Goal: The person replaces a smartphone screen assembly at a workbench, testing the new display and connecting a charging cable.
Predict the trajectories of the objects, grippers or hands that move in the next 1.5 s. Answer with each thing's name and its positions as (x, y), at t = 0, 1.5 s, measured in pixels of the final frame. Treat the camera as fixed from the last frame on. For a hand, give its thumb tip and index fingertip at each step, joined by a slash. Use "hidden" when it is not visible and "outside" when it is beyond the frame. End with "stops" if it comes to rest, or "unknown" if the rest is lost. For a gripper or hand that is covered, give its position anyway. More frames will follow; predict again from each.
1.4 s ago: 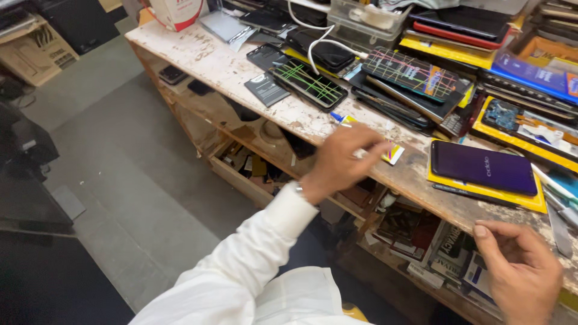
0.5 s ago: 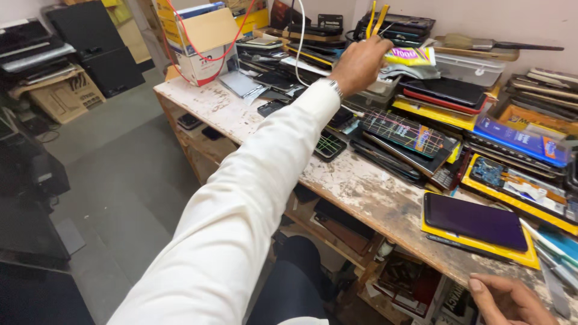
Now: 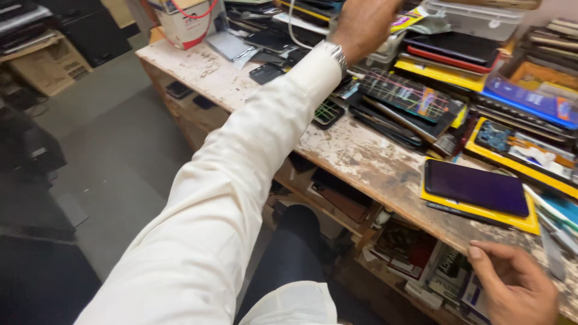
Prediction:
right hand: (475, 250)/(476, 248) (479, 236)/(481, 236)

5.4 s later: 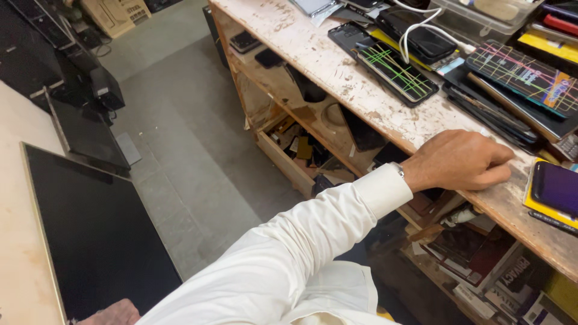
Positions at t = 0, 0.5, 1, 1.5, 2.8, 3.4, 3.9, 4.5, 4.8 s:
black Oppo smartphone: (557, 189) (557, 189) (557, 189) (557, 189) (557, 189) (557, 189) (557, 189) outside outside
left hand: (506, 167)/(492, 169) (527, 164)/(496, 165) (528, 162)/(496, 164) (531, 164)/(500, 167) (528, 165)/(502, 168) (523, 166)/(491, 168) outside outside outside
right hand: (558, 258)/(561, 260) outside outside outside outside outside outside outside outside

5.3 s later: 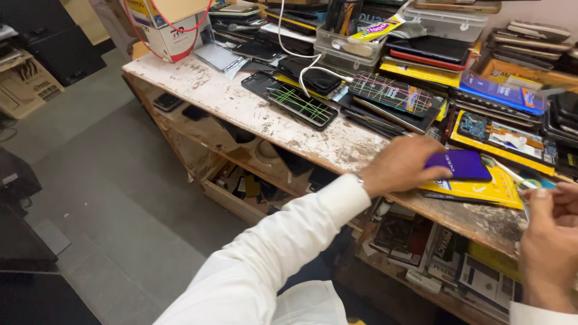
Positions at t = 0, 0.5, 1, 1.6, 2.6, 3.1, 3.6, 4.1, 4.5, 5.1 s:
yellow-green rubber band: (528, 185) (533, 200) (540, 194) (534, 189) (515, 193) (505, 207) (494, 210) (503, 210) stops
left hand: (447, 178)/(441, 152) (392, 109)/(407, 75) (375, 106)/(397, 68) (386, 110)/(404, 77) (368, 82)/(348, 96) (382, 126)/(366, 142) (389, 108)/(395, 89) (391, 106)/(398, 76) (389, 108)/(403, 76) (390, 106)/(405, 74)
right hand: (542, 197)/(550, 193) (531, 209)/outside (545, 203)/(545, 195) (515, 203)/(537, 180) (501, 205)/(518, 187) (504, 213)/(511, 214) (499, 204)/(503, 203) (511, 205)/(515, 202) stops

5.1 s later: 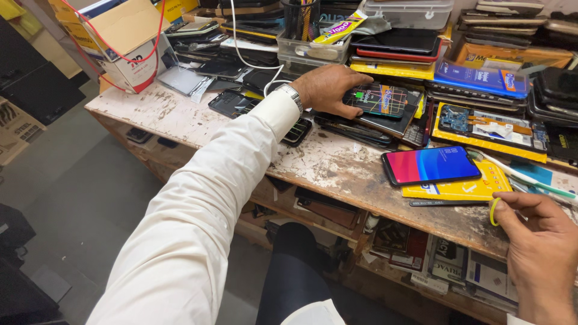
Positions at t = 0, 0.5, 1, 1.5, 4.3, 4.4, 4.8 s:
black Oppo smartphone: (431, 165) (431, 165) (431, 165) (431, 165) (191, 146) (188, 132) (206, 120)
left hand: (359, 112)/(369, 77) (360, 112)/(370, 79) (359, 113)/(371, 76) (374, 116)/(385, 72) (155, 144)/(191, 123) (152, 129)/(183, 109) (172, 115)/(196, 97)

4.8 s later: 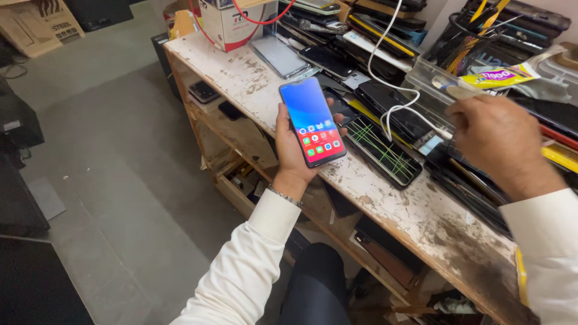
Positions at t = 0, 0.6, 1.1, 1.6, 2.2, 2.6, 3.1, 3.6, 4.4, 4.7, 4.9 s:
black Oppo smartphone: (312, 122) (307, 123) (309, 122) (308, 120) (309, 119) (317, 118) (314, 117) (306, 106) (314, 102) (316, 102) (320, 103)
white charging cable: (415, 96) (416, 96) (417, 94) (427, 88) (414, 109) (415, 106) (420, 106) (411, 113) (394, 118) stops
left hand: (281, 103)/(317, 92) (277, 106)/(314, 94) (276, 107)/(312, 93) (273, 105)/(309, 90) (265, 117)/(307, 90) (269, 119)/(316, 92) (263, 118)/(310, 88) (251, 106)/(300, 68) (259, 109)/(316, 75) (262, 110)/(325, 83) (265, 106)/(327, 77)
right hand: (455, 117)/(448, 111) (447, 138)/(456, 133) (456, 133)/(454, 135) (478, 83)/(479, 87) (357, 155)/(365, 151) (348, 158)/(357, 153) (352, 157)/(359, 153) (368, 154)/(378, 148) (368, 151)/(373, 152) (366, 152)/(371, 153) (367, 156)/(374, 152)

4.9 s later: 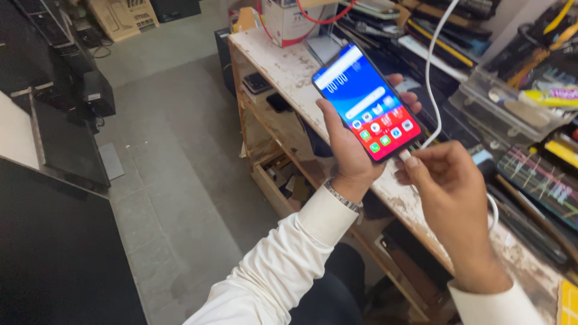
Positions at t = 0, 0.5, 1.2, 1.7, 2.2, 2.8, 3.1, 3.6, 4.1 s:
black Oppo smartphone: (368, 103) (353, 111) (354, 116) (357, 117) stops
white charging cable: (438, 128) (410, 145) stops
left hand: (313, 100)/(379, 78) (310, 106)/(361, 83) (311, 110)/(365, 88) (313, 112)/(367, 88) stops
right hand: (410, 161)/(418, 158) (426, 235)/(435, 233) (438, 232)/(447, 234) stops

